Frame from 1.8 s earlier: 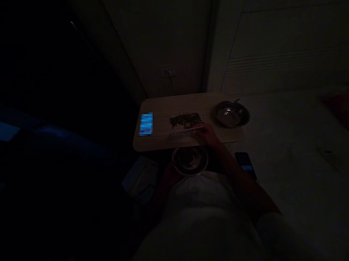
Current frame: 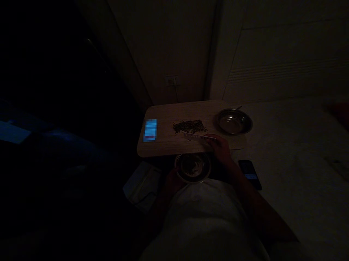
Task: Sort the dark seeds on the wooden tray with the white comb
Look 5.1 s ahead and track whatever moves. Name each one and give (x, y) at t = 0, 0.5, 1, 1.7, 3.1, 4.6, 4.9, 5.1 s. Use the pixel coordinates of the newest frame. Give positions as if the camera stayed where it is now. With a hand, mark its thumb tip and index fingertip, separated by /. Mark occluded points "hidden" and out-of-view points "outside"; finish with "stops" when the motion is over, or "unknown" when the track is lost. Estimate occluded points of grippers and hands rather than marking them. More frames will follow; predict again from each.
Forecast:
white comb: (200, 138) (201, 140) (200, 141) (200, 138) (206, 139) (210, 133) (210, 126) (209, 125)
right hand: (207, 140)/(204, 137) (209, 141)/(206, 138) (208, 142)/(204, 139) (208, 140)/(205, 138) (215, 142)/(214, 139) (217, 137)/(215, 134) (217, 131)/(214, 126) (215, 128)/(212, 124)

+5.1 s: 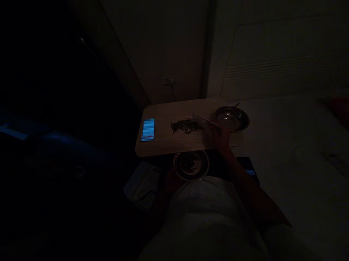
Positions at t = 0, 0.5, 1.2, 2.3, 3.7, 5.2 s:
white comb: (206, 123) (203, 123) (199, 126) (201, 131) (204, 137) (206, 140)
right hand: (211, 126)/(208, 122) (210, 127)/(206, 123) (207, 129)/(204, 125) (209, 133)/(206, 130) (212, 138)/(209, 136) (214, 141)/(213, 138)

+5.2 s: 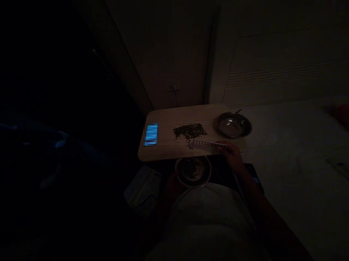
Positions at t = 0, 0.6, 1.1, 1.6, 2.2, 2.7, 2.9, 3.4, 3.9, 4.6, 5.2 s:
white comb: (209, 146) (208, 146) (207, 146) (212, 146) (218, 150) (212, 146) (210, 147) (211, 149) (209, 148) (210, 145) (205, 146)
right hand: (218, 148)/(216, 145) (217, 148)/(216, 144) (217, 147)/(215, 144) (221, 149)/(220, 146) (226, 152)/(225, 149) (220, 149)/(219, 146) (218, 149)/(217, 146) (219, 150)/(218, 147) (217, 150)/(216, 147) (219, 147)/(218, 144) (214, 148)/(213, 145)

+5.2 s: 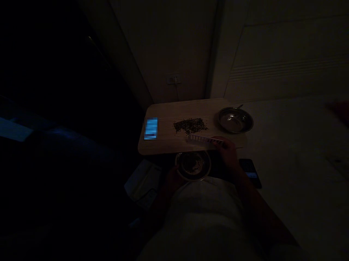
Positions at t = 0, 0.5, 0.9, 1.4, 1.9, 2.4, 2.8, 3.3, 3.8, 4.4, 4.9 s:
white comb: (205, 141) (206, 139) (206, 149) (208, 138) (207, 134) (208, 135) (207, 137) (204, 137) (202, 149) (206, 134) (208, 129)
right hand: (214, 142)/(213, 139) (215, 142)/(214, 138) (214, 146)/(214, 145) (216, 140)/(215, 138) (215, 138)/(214, 135) (215, 139)/(215, 136) (216, 140)/(214, 138) (213, 140)/(211, 138) (211, 146)/(211, 144) (214, 137)/(213, 135) (215, 133)/(214, 130)

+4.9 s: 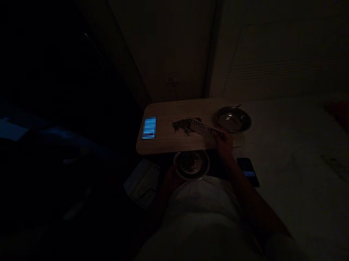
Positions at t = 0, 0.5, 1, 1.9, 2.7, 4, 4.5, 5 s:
white comb: (206, 128) (207, 126) (208, 127) (207, 130) (205, 132) (200, 137) stops
right hand: (214, 132)/(213, 129) (214, 128)/(212, 125) (213, 130)/(211, 127) (213, 132)/(212, 129) (212, 134)/(211, 131) (208, 138)/(205, 136) (208, 139)/(205, 137) (210, 138)/(208, 136)

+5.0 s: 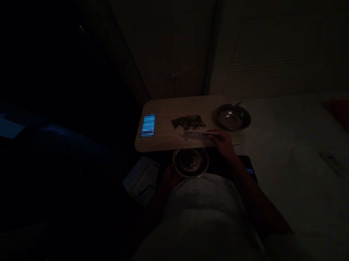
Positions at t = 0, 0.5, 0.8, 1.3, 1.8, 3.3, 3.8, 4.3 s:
white comb: (201, 135) (201, 135) (200, 137) (202, 140) (208, 137) (200, 143) (209, 131) (212, 126)
right hand: (209, 136)/(207, 134) (209, 137)/(207, 135) (209, 138)/(206, 136) (210, 141)/(208, 138) (217, 139)/(217, 136) (207, 145)/(205, 142) (217, 137)/(215, 133) (220, 132)/(217, 127)

